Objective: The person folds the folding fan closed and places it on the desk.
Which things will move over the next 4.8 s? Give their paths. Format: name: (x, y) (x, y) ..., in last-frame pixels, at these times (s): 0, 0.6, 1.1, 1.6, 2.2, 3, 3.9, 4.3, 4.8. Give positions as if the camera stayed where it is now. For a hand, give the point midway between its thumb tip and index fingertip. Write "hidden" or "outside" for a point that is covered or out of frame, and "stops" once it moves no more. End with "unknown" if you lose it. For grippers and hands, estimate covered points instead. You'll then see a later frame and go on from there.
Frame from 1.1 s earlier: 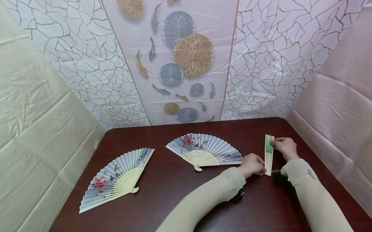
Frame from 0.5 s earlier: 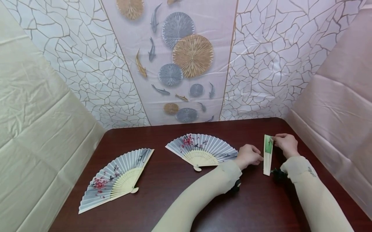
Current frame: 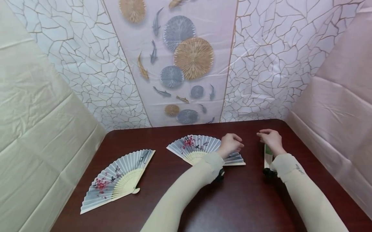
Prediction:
left hand: (245, 143) (204, 125) (185, 121) (163, 126) (155, 146) (162, 153) (170, 153) (170, 148) (173, 148)
right hand: (261, 132) (238, 126) (237, 121) (251, 128) (259, 146) (247, 166) (234, 160) (231, 156) (229, 156)

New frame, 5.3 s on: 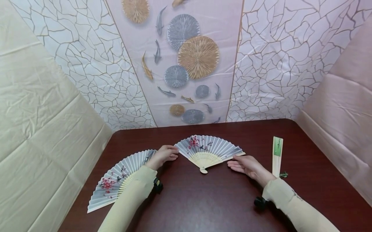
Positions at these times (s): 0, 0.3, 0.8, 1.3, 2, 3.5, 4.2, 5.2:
grey folding fan with red blossoms: (207, 151) (207, 151) (207, 151) (207, 151) (207, 151) (211, 124) (209, 100) (209, 96)
left hand: (183, 150) (184, 151) (181, 147) (180, 145) (179, 143) (172, 133) (160, 120) (149, 119)
right hand: (234, 157) (234, 157) (234, 157) (234, 157) (234, 157) (248, 140) (254, 121) (245, 117)

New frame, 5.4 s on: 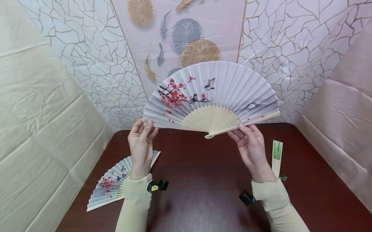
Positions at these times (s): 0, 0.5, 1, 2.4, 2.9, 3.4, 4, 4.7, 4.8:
grey folding fan with red blossoms: (211, 99) (211, 98) (205, 101) (200, 105) (200, 106) (200, 108) (203, 111) (202, 117) (202, 119)
left hand: (153, 120) (157, 120) (180, 126) (182, 127) (183, 128) (184, 128) (187, 129) (190, 132) (190, 133)
right hand: (242, 122) (242, 119) (237, 122) (231, 124) (230, 124) (229, 124) (230, 125) (226, 130) (225, 131)

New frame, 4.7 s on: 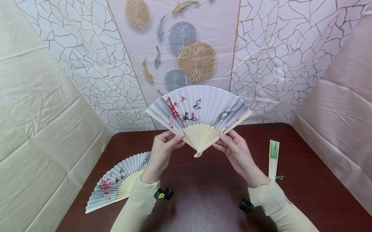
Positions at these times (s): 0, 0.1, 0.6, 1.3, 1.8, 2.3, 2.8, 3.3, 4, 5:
grey folding fan with red blossoms: (199, 118) (199, 119) (198, 123) (198, 126) (198, 131) (198, 133) (198, 136) (198, 139) (199, 142) (198, 145)
left hand: (186, 132) (187, 133) (189, 135) (188, 138) (190, 143) (191, 145) (193, 148) (194, 149) (196, 150) (197, 153)
right hand: (222, 130) (221, 131) (218, 133) (216, 135) (212, 139) (212, 141) (210, 142) (208, 144) (206, 146) (204, 149)

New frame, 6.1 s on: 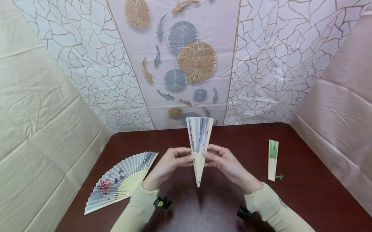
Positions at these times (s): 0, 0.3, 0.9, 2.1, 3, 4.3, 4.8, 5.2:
grey folding fan with red blossoms: (199, 147) (199, 148) (199, 147) (198, 148) (196, 147) (193, 147) (192, 146) (189, 144)
left hand: (199, 154) (199, 155) (200, 154) (200, 155) (199, 154) (200, 154) (198, 152) (193, 147)
right hand: (204, 151) (204, 151) (205, 150) (202, 152) (201, 155) (200, 154) (200, 157) (200, 164)

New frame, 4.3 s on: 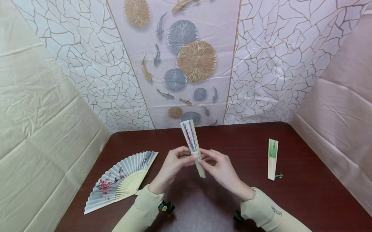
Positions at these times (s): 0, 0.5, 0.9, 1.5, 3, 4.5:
grey folding fan with red blossoms: (194, 146) (192, 145) (189, 144) (190, 148) (213, 143) (214, 152)
left hand: (200, 154) (198, 151) (193, 147) (184, 131) (212, 124) (213, 140)
right hand: (201, 154) (201, 156) (200, 163) (202, 167) (221, 159) (221, 164)

